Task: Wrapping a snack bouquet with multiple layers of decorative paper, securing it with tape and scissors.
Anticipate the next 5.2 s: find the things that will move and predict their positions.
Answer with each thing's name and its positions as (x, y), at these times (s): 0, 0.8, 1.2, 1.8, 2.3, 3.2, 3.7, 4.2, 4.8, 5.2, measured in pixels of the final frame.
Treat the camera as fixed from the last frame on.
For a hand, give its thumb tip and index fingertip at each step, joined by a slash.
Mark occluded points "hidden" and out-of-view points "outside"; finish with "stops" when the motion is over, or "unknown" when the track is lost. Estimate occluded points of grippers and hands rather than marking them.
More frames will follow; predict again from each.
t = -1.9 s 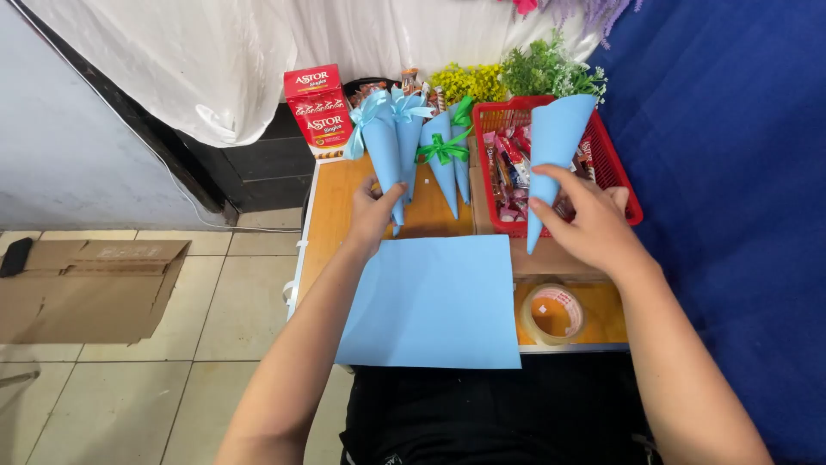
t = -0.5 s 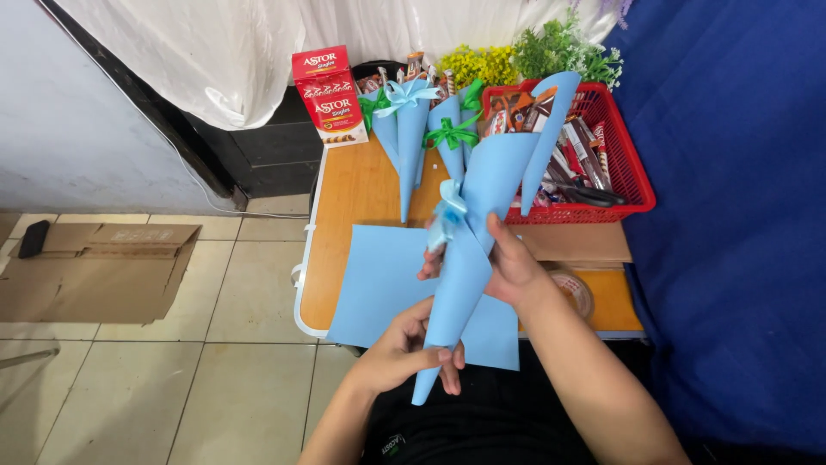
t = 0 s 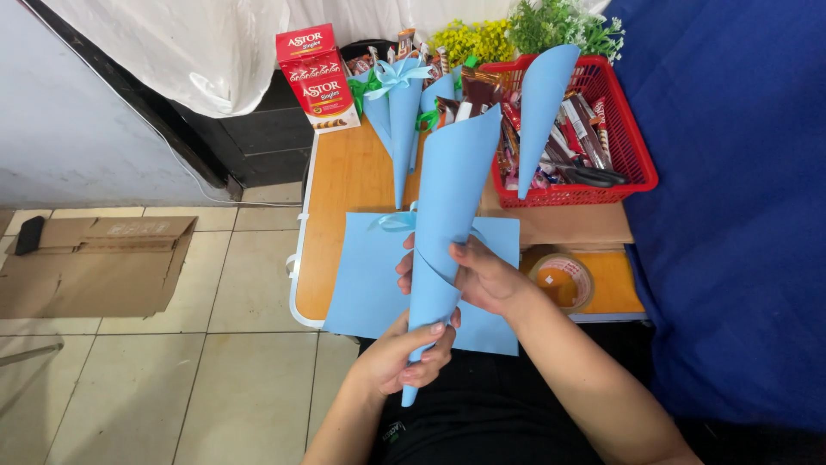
blue snack bouquet cone with light blue bow: (441, 239) (453, 237) (451, 229) (433, 235) (411, 232) (415, 233) (359, 229) (357, 231) (379, 234) (407, 229)
light blue paper sheet: (407, 287) (407, 287) (407, 287) (407, 287) (407, 287) (407, 287) (424, 289) (420, 263) (427, 273) (393, 268)
left hand: (444, 325)/(454, 328) (461, 320)/(436, 354) (454, 314)/(441, 328) (452, 321)/(424, 344) (439, 308)/(428, 327) (443, 307)/(424, 329) (399, 292)/(387, 313) (398, 298)/(381, 322) (414, 290)/(403, 308) (438, 300)/(420, 324)
right hand: (452, 251)/(408, 249) (420, 270)/(420, 269) (425, 253)/(416, 256) (426, 276)/(407, 277) (411, 305)/(391, 266) (416, 295)/(392, 258) (449, 241)/(449, 208) (466, 214)/(462, 202) (444, 232)/(436, 212) (417, 287)/(397, 275)

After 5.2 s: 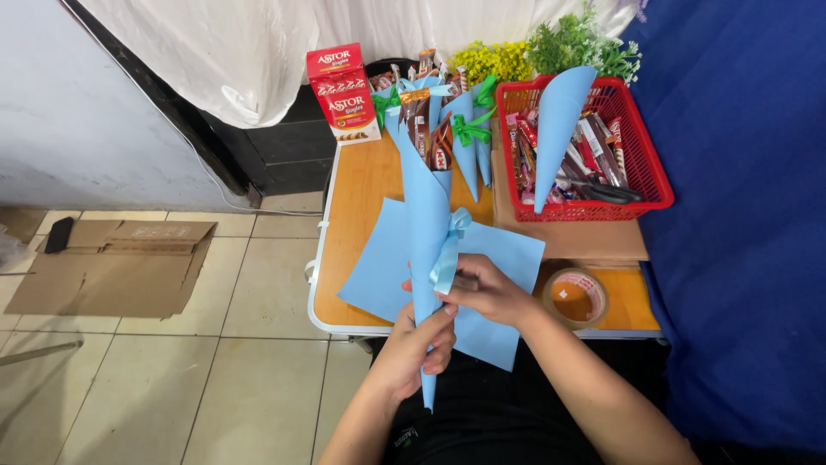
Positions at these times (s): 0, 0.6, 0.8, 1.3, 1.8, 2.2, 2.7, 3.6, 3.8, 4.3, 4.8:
blue snack bouquet cone with light blue bow: (429, 235) (437, 232) (446, 230) (445, 234) (447, 233) (438, 238) (427, 243) (428, 249) (437, 246) (422, 243) (425, 251)
left hand: (455, 304)/(438, 327) (452, 304)/(447, 323) (431, 302)/(455, 325) (430, 293)/(455, 301) (441, 299)/(457, 304) (432, 293)/(453, 300) (444, 304)/(450, 310) (448, 311)/(425, 276) (452, 307)/(419, 275) (424, 307)/(400, 274) (421, 309)/(402, 280)
right hand: (436, 291)/(417, 279) (440, 294)/(434, 285) (446, 287)/(438, 285) (450, 280)/(437, 276) (456, 280)/(447, 280) (447, 279)/(431, 273) (443, 284)/(429, 275) (424, 282)/(420, 262) (420, 272)/(425, 259) (414, 271)/(419, 259) (466, 293)/(456, 271)

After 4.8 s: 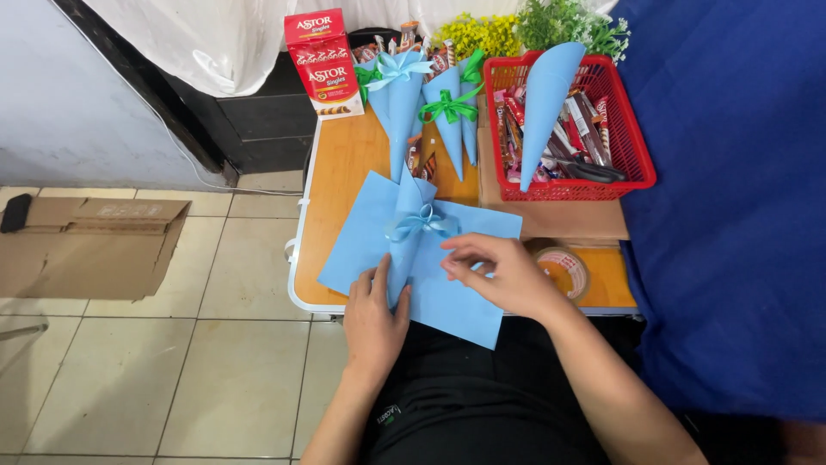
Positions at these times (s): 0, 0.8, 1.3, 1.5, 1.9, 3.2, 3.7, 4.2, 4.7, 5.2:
roll of clear tape: (559, 273) (551, 268) (538, 283) (513, 301) (486, 306) (479, 321) (480, 317) (486, 318) (492, 325) (492, 317)
left hand: (406, 288)/(386, 259) (403, 286)/(385, 262) (412, 289)/(378, 258) (415, 290)/(403, 264) (488, 346)/(469, 283) (442, 287)/(480, 286) (473, 321)/(463, 271) (494, 338)/(476, 275) (505, 357)/(492, 306) (501, 357)/(473, 286)
right hand: (452, 270)/(442, 248) (560, 297)/(558, 289) (559, 319)/(560, 310) (533, 344)/(539, 333) (498, 353)/(505, 343) (489, 361)/(491, 345) (486, 355)/(496, 341) (482, 355)/(488, 340) (500, 342)/(478, 318) (502, 351)/(482, 346)

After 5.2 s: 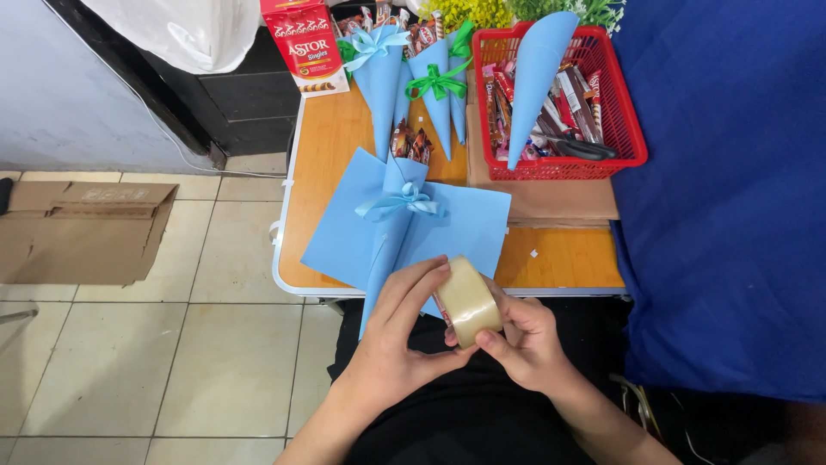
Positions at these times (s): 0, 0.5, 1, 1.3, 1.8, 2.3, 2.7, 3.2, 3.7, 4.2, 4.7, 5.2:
left hand: (478, 343)/(449, 270) (461, 334)/(460, 277) (475, 345)/(446, 267) (461, 323)/(457, 275) (483, 349)/(435, 256) (462, 333)/(458, 285) (486, 373)/(433, 252) (463, 326)/(462, 287) (472, 336)/(440, 268) (469, 325)/(456, 277) (470, 331)/(445, 273) (479, 328)/(465, 282)
right hand: (477, 337)/(459, 331) (475, 329)/(450, 325) (467, 336)/(448, 339) (465, 317)/(451, 332) (464, 319)/(447, 328) (468, 310)/(456, 325) (471, 306)/(455, 309) (470, 298)/(460, 330) (466, 316)/(441, 307) (471, 312)/(456, 308) (473, 323)/(451, 297) (481, 314)/(467, 316)

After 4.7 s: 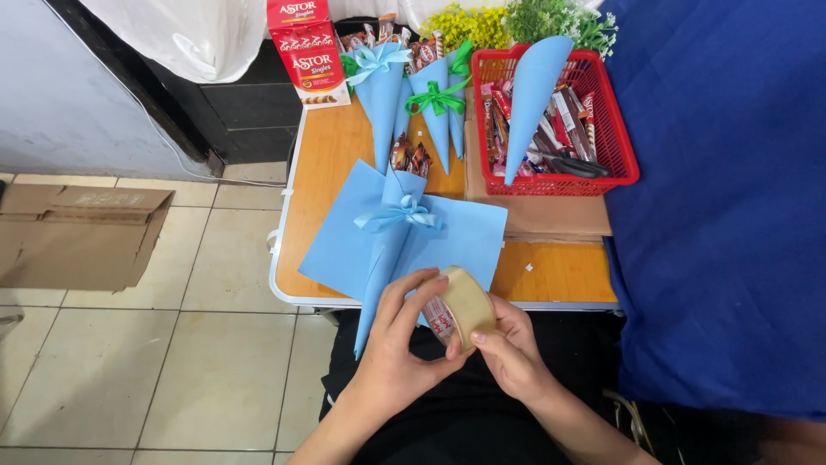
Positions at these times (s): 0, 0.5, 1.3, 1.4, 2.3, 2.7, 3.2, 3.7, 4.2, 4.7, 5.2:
roll of clear tape: (458, 309) (471, 312) (472, 313) (472, 316) (520, 281) (481, 292) (472, 303) (473, 296) (478, 294) (472, 299) (470, 297)
left hand: (469, 341)/(447, 283) (478, 338)/(466, 292) (479, 339)/(464, 293) (479, 340)/(464, 295) (409, 296)/(377, 253) (479, 326)/(470, 290) (471, 327)/(462, 297) (461, 312)/(464, 291) (458, 310)/(460, 308) (450, 308)/(456, 302) (448, 314)/(452, 311)
right hand: (472, 334)/(451, 307) (479, 325)/(466, 327) (482, 327)/(466, 317) (481, 323)/(458, 304) (536, 289)/(520, 277) (479, 298)/(471, 301) (517, 315)/(461, 292) (512, 313)/(459, 288) (503, 337)/(475, 326) (496, 321)/(463, 326) (474, 325)/(463, 333)

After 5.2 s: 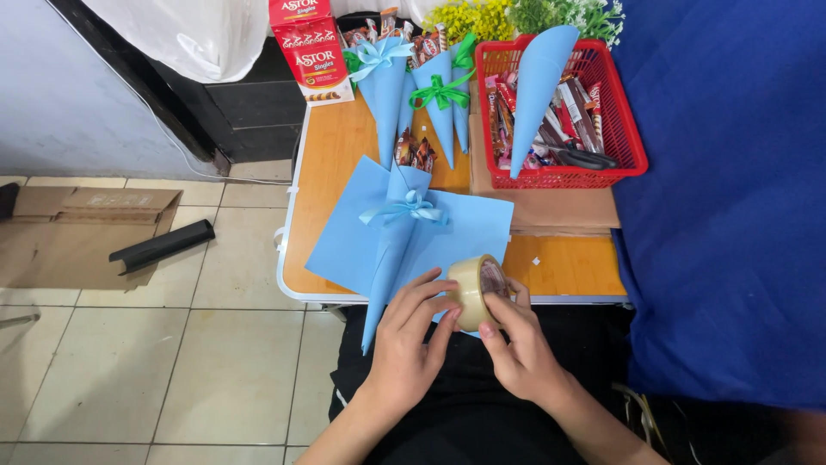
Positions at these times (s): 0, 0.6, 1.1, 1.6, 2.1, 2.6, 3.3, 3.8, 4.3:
blue snack bouquet cone with light blue bow: (403, 216) (403, 216) (404, 211) (396, 210) (474, 210) (522, 204) (529, 202) (508, 209) (505, 207)
light blue paper sheet: (419, 245) (419, 245) (419, 245) (419, 245) (419, 245) (416, 252) (230, 306) (166, 306) (53, 305)
roll of clear tape: (476, 293) (484, 287) (570, 251) stops
rolled black paper sheet: (163, 245) (163, 245) (163, 245) (163, 245) (163, 245) (163, 245) (163, 245) (163, 245) (254, 263)
left hand: (454, 311)/(458, 308) (430, 294)/(425, 272) (400, 282)/(371, 253) (395, 300)/(369, 263) (447, 318)/(420, 263) (343, 266)/(320, 244) (103, 334)/(86, 338) unknown
right hand: (480, 321)/(470, 329) (479, 308)/(466, 312) (554, 270)/(566, 265) (505, 263)/(500, 268) (452, 261)/(448, 239) (496, 248)/(495, 238) (509, 248)/(500, 242) (494, 253)/(489, 248) (492, 253)/(486, 249)

